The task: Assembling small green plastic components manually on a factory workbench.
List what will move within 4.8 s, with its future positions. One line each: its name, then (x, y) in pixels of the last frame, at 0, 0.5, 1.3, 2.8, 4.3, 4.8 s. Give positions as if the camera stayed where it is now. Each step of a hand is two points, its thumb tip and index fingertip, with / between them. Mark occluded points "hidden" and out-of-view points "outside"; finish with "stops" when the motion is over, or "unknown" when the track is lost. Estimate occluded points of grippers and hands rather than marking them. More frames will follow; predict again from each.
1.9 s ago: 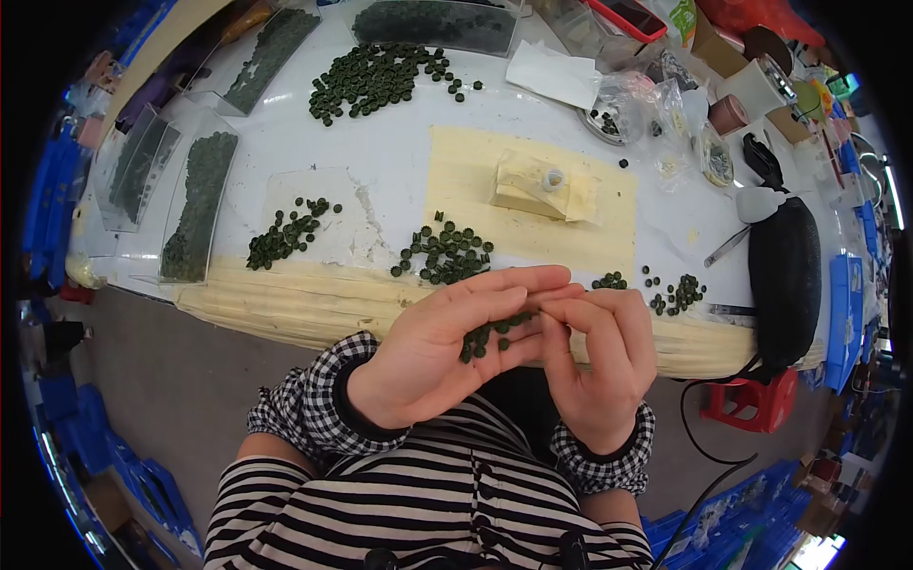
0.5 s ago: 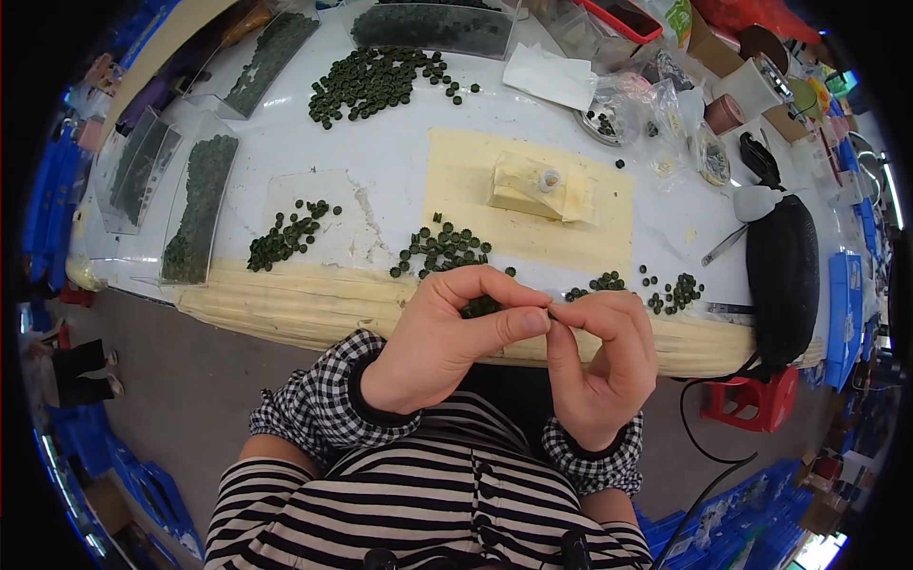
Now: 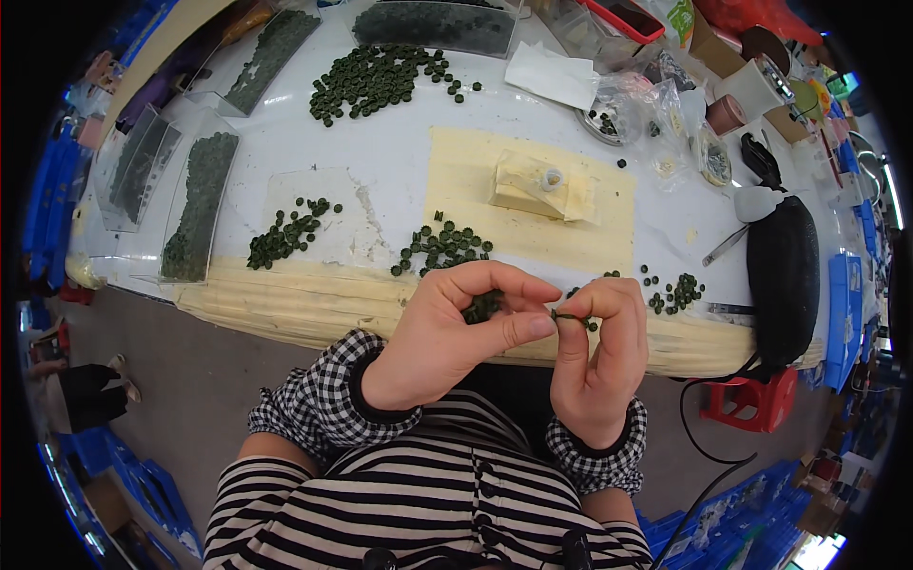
handful of small green plastic caps: (482, 306) (455, 312) (450, 316) hidden hidden (397, 281)
small green plastic cap: (553, 313) (542, 304) (545, 305) (533, 322) (516, 309) (481, 269)
small green plastic insert: (566, 316) (562, 307) (552, 305) hidden hidden hidden
left hand: (540, 324)/(549, 303) (528, 323)/(540, 300) (529, 321)/(535, 302) (512, 331)/(533, 308) (498, 320)/(516, 301) (456, 269)/(465, 261)
right hand: (560, 309)/(570, 303) (557, 320)/(567, 304) (551, 315)/(561, 303) (533, 342)/(537, 319) (555, 326)/(560, 301) (623, 281)/(628, 272)

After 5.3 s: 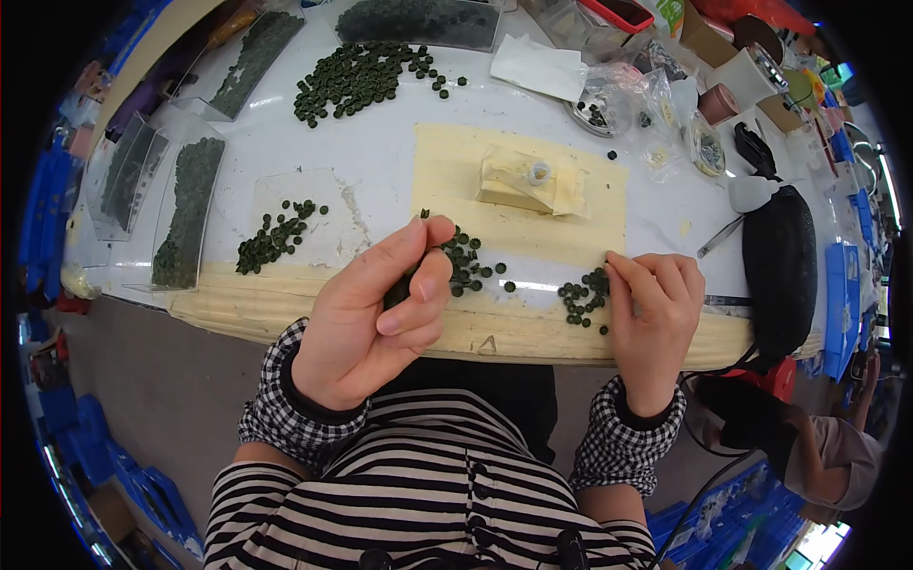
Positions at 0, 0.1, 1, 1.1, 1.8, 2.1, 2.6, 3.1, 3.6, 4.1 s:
handful of small green plastic caps: (398, 291) (399, 304) (452, 341) (453, 343) (466, 304) (468, 305) (463, 308) stops
small green plastic insert: hidden hidden hidden hidden (573, 309) (566, 312) (543, 311) (536, 310) hidden hidden
left hand: (407, 230)/(450, 234) (414, 234)/(463, 251) (496, 294)/(525, 283) (497, 297)/(526, 285) (501, 297)/(531, 281) (503, 302)/(527, 291) (511, 328)/(519, 300) (513, 327)/(514, 304) stops
right hand: (617, 273)/(624, 261) (618, 272)/(625, 263) (594, 313)/(603, 295) (589, 315)/(596, 298) (568, 322)/(576, 306) (559, 330)/(568, 309) (541, 325)/(551, 311) (534, 326)/(545, 308) (529, 342)/(539, 311) (533, 348)/(535, 317)

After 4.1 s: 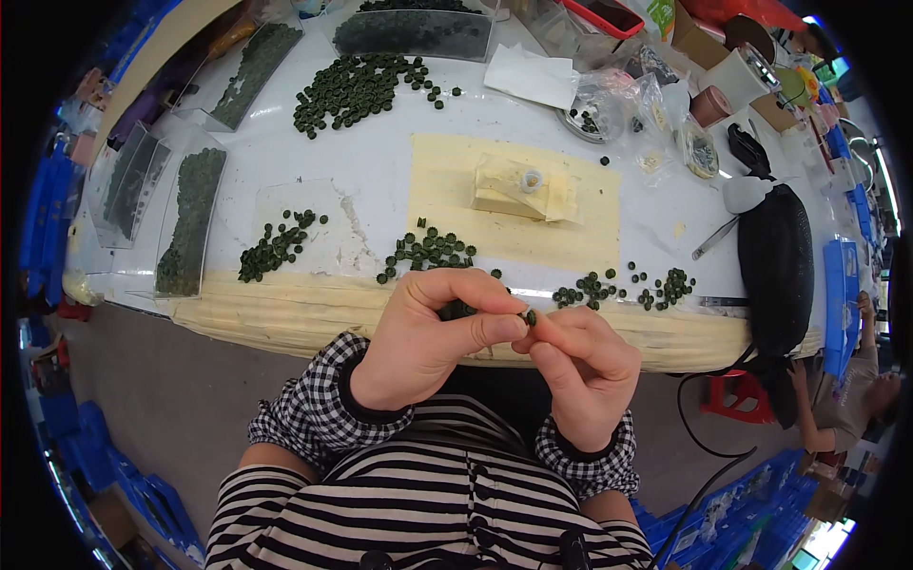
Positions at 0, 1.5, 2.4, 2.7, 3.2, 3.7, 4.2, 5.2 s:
handful of small green plastic caps: (456, 309) (455, 307) (480, 311) (478, 311) (475, 305) (464, 306) (392, 289) (403, 283)
small green plastic cap: (529, 318) (528, 312) (554, 313) (561, 307) (558, 310) (542, 312) (461, 274) hidden
left hand: (509, 329)/(514, 312) (511, 322)/(520, 302) (541, 327)/(549, 304) (544, 319)/(556, 299) (539, 322)/(546, 306) (528, 323)/(537, 306) (445, 287)/(451, 267) (406, 229)/(443, 233)
right hand: (528, 351)/(529, 321) (533, 338)/(538, 307) (553, 341)/(565, 314) (558, 333)/(567, 306) (553, 335)/(564, 309) (544, 338)/(550, 311) (600, 310)/(608, 285) (566, 298)/(571, 287)

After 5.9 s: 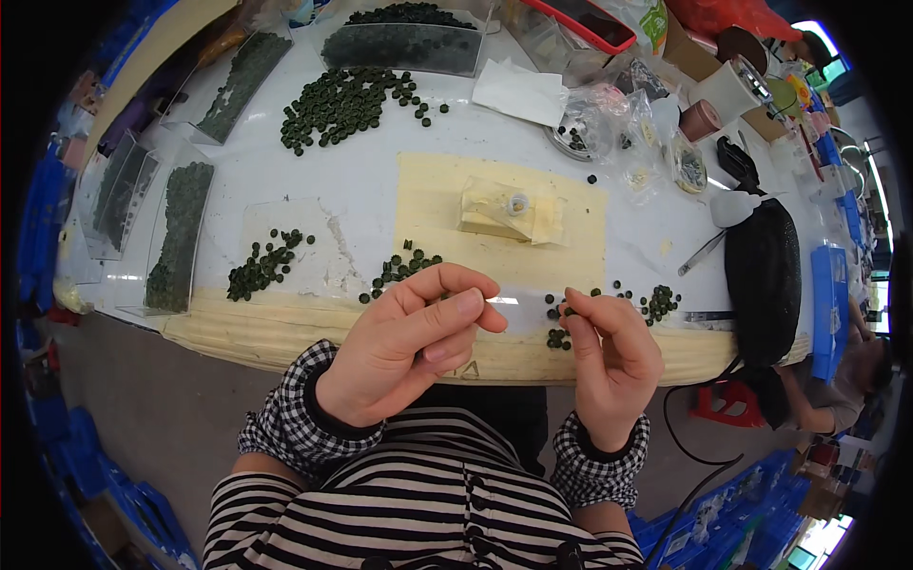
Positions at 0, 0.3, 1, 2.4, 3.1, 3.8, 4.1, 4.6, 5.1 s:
handful of small green plastic caps: (427, 308) (442, 308) (450, 319) (450, 328) (448, 329) hidden hidden hidden hidden
small green plastic cap: hidden (491, 305) (502, 325) (517, 329) (518, 328) (529, 317) (526, 325) (527, 322) (525, 331)
small green plastic insert: (569, 312) (563, 317) (555, 324) (531, 323) (524, 328) hidden hidden hidden hidden
left hand: (463, 292)/(489, 287) (468, 305)/(496, 289) (486, 333)/(494, 310) (503, 345)/(505, 324) (503, 340)/(506, 322) (509, 332)/(522, 306) (509, 334)/(524, 310) (507, 337)/(515, 311) (503, 340)/(518, 319)
right hand: (572, 318)/(574, 295) (562, 327)/(566, 308) (554, 334)/(557, 317) (529, 332)/(534, 316) (518, 343)/(532, 324) (525, 342)/(537, 315) (522, 349)/(531, 322) (523, 349)/(534, 322) (520, 355)/(529, 330)

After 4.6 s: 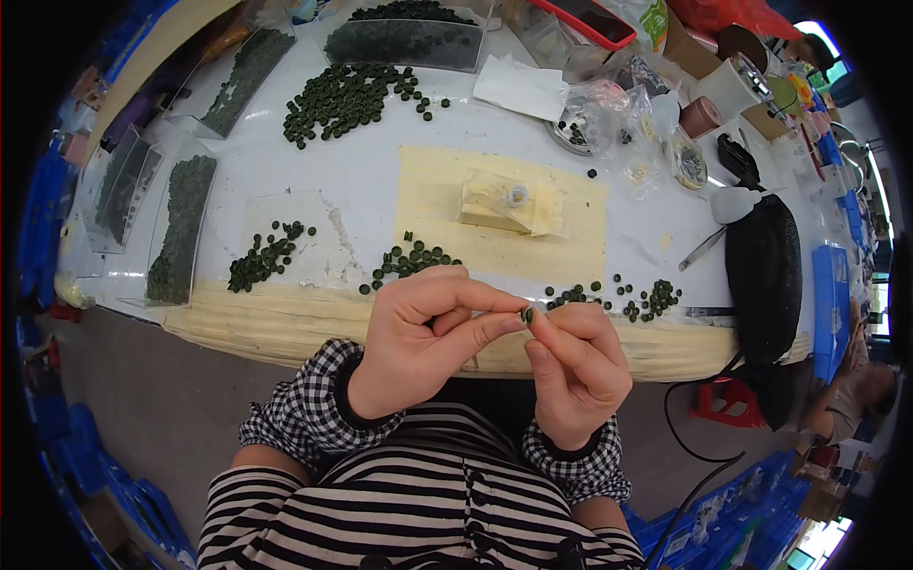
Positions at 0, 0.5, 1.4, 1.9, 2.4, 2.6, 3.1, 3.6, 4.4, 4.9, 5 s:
handful of small green plastic caps: hidden hidden (356, 272) (392, 305) (453, 360) (455, 352) (461, 347) (454, 359) (458, 321) (453, 322) (451, 321)
small green plastic cap: hidden hidden hidden hidden hidden (505, 312) (501, 317) (518, 316) (524, 321) (523, 317) (522, 313)
small green plastic insert: hidden hidden hidden hidden hidden (571, 311) (568, 316) (563, 316) (533, 318) hidden hidden
left hand: (507, 328)/(515, 302) (503, 331)/(518, 309) (409, 264)/(424, 256) (395, 253)/(444, 251) (486, 299)/(527, 308) (490, 292)/(530, 299) (488, 298)/(516, 316) (499, 304)/(527, 301) (506, 320)/(521, 309) stops
right hand: (523, 341)/(534, 312) (519, 347)/(529, 321) (567, 301)/(573, 289) (559, 300)/(566, 296) (568, 319)/(584, 307) (561, 325)/(571, 305) (562, 330)/(573, 307) (560, 329)/(567, 310) (533, 328)/(549, 316) (529, 331)/(539, 317) (522, 333)/(533, 318)

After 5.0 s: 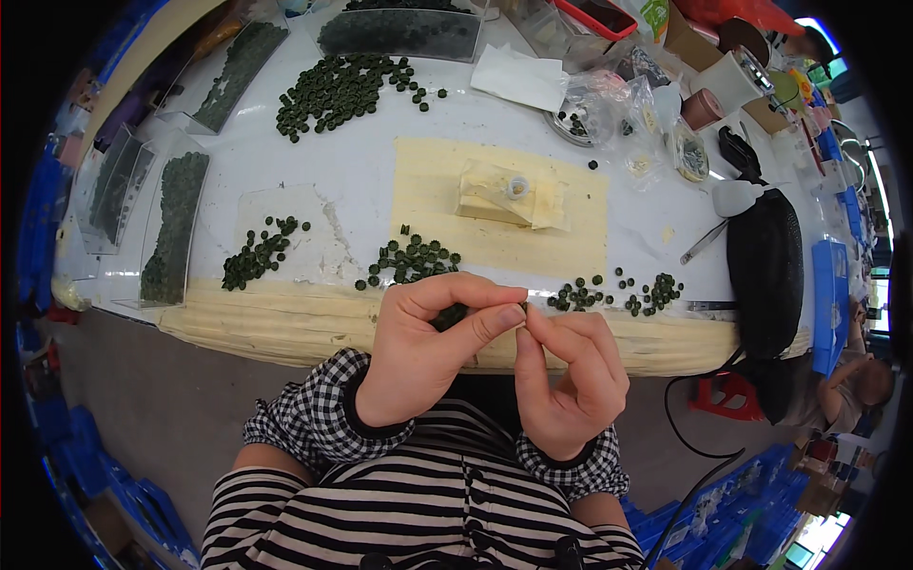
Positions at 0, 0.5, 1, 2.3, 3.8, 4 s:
small green plastic cap: (522, 308) (533, 310) (523, 315) (526, 320) (498, 301) hidden
left hand: (510, 321)/(518, 300) (515, 330)/(522, 303) (499, 324)/(517, 302) (503, 332)/(515, 312) (475, 308)/(485, 290) (418, 279)/(422, 259)
right hand: (523, 328)/(534, 313) (531, 333)/(544, 310) (521, 342)/(528, 314) (528, 341)/(535, 315) (537, 326)/(541, 299) (580, 306)/(588, 293)

